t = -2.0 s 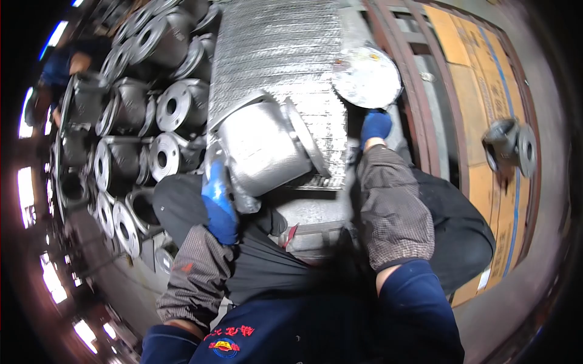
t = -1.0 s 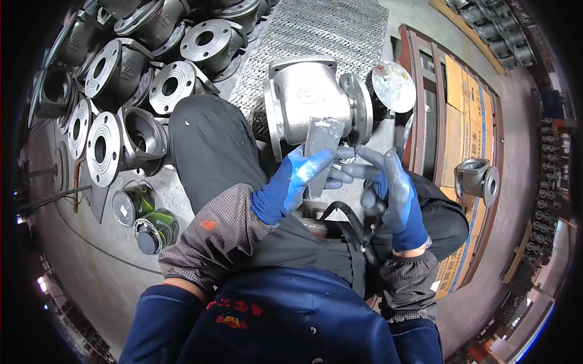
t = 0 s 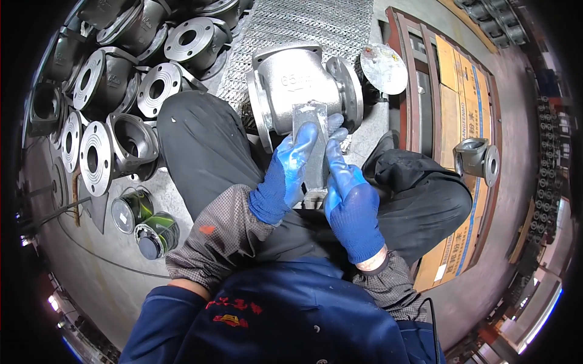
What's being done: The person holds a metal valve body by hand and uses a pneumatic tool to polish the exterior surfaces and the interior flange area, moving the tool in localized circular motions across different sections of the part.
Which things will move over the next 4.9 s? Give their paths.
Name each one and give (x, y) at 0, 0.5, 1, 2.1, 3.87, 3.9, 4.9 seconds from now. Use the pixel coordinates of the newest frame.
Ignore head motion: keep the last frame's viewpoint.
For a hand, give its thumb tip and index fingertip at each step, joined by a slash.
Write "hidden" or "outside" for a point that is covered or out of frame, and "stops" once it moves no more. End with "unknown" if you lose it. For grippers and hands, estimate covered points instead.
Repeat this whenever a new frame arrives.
flat gray scraper plate: (312, 144) (322, 159) (308, 148) (302, 153) (283, 23) stops
thin metal spatula tool: (339, 145) (342, 141) (325, 130) (314, 148) (388, 84) (386, 84) (382, 79)
left hand: (309, 124)/(329, 114) (322, 164)/(327, 141) (312, 144)/(314, 128) (293, 131)/(314, 117) (290, 19)/(300, 5) (286, 27)/(304, 10) (261, 40)/(276, 30)
right hand: (336, 181)/(333, 143) (350, 154)/(352, 122) (344, 171)/(334, 144) (333, 190)/(321, 163) (389, 99)/(388, 83) (389, 99)/(388, 83) (388, 90)/(385, 81)

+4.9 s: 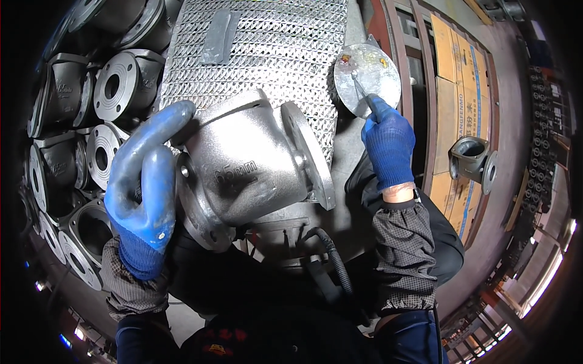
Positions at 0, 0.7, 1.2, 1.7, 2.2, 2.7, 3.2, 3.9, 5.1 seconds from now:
thin metal spatula tool: (367, 98) (361, 104) (354, 112) (367, 105) (371, 77) (368, 76) (370, 72) (366, 74) (363, 99)
left hand: (162, 148)/(180, 114) (153, 149)/(172, 114) (137, 155)/(161, 119) (133, 158)/(157, 116) (122, 150)/(159, 110) (124, 147)/(156, 111) (125, 151)/(154, 115) (120, 154)/(159, 110) (110, 161)/(147, 114)
right hand: (375, 114)/(372, 100) (370, 124)/(364, 103) (351, 133)/(353, 107) (373, 130)/(368, 103) (381, 97)/(373, 77) (380, 92)/(372, 75) (382, 90)/(372, 70) (378, 90)/(369, 71) (374, 113)/(365, 96)

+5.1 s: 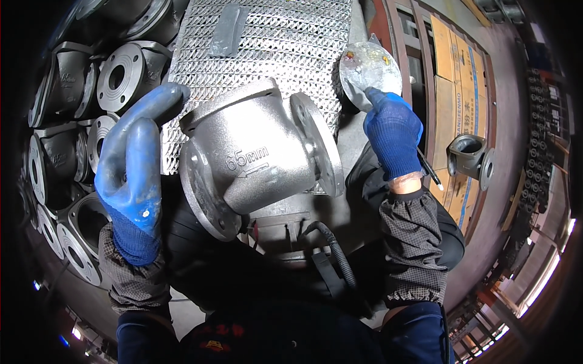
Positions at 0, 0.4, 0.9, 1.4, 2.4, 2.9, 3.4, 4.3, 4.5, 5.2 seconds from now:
left hand: (125, 134)/(164, 94) (138, 126)/(164, 93) (132, 131)/(164, 91) (129, 131)/(165, 90) (130, 130)/(163, 93) (135, 124)/(164, 93) (128, 124)/(165, 87) (129, 125)/(165, 91) stops

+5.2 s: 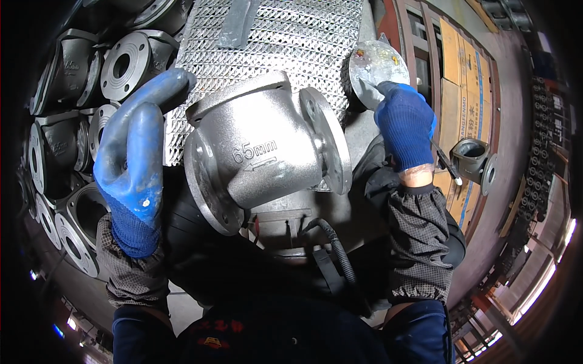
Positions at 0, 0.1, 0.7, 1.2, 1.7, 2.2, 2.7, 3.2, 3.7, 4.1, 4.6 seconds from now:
thin metal spatula tool: (377, 88) (375, 89) (377, 88) (375, 89) (380, 92) (376, 96) (377, 95) (374, 96) (371, 98) (359, 104) (361, 101)
left hand: (128, 115)/(167, 80) (127, 115)/(168, 79) (127, 116)/(168, 79) (122, 117)/(169, 78) (120, 117)/(170, 78) (117, 121)/(164, 79) unknown
right hand: (386, 101)/(378, 88) (385, 101)/(378, 89) (387, 101)/(380, 90) (385, 101)/(378, 90) (391, 102)/(383, 91) (386, 106)/(380, 93) (386, 105)/(381, 95) (383, 107)/(377, 94) (380, 109)/(375, 96) (356, 119)/(361, 101) (363, 127)/(363, 102)

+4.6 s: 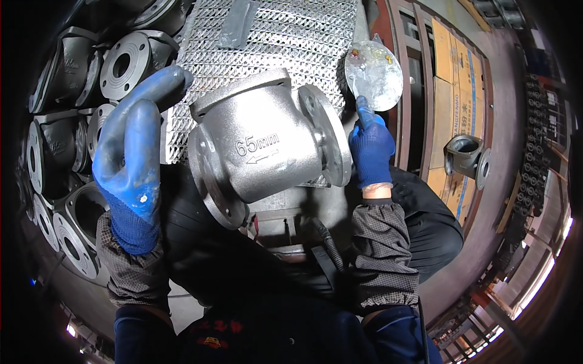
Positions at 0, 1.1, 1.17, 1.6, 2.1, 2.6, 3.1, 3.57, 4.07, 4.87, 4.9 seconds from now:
thin metal spatula tool: (359, 100) (368, 103) (370, 103) (374, 101) (378, 103) (322, 164) (302, 164) stops
left hand: (122, 115)/(171, 74) (123, 113)/(172, 75) (122, 116)/(171, 75) (127, 128)/(166, 78) (138, 114)/(163, 76) (149, 121)/(151, 85) (146, 121)/(151, 85) stops
right hand: (360, 125)/(360, 100) (375, 116)/(371, 101) (376, 117)/(372, 101) (378, 113)/(375, 96) (383, 116)/(379, 97) (344, 200)/(331, 168) (322, 189)/(312, 164) (322, 186)/(312, 159) stops

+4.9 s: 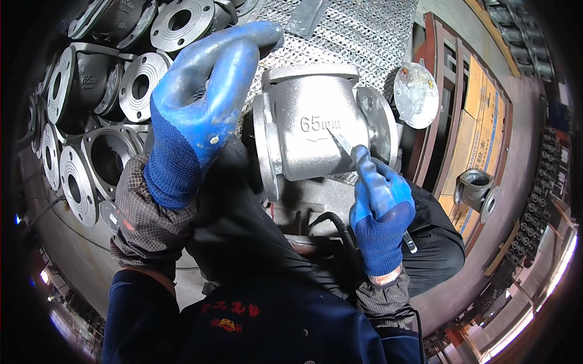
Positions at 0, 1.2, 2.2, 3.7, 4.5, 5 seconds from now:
thin metal spatula tool: (352, 153) (352, 154) (400, 149) (405, 115) (360, 157) (353, 154)
left hand: (247, 60)/(265, 35) (247, 56)/(263, 34) (247, 57)/(264, 29) (232, 36)/(256, 28) (239, 63)/(250, 32) (245, 64)/(253, 31)
right hand: (363, 180)/(365, 149) (364, 183)/(366, 151) (404, 188)/(410, 161) (411, 129)/(409, 115) (378, 187)/(373, 154) (371, 184)/(365, 149)

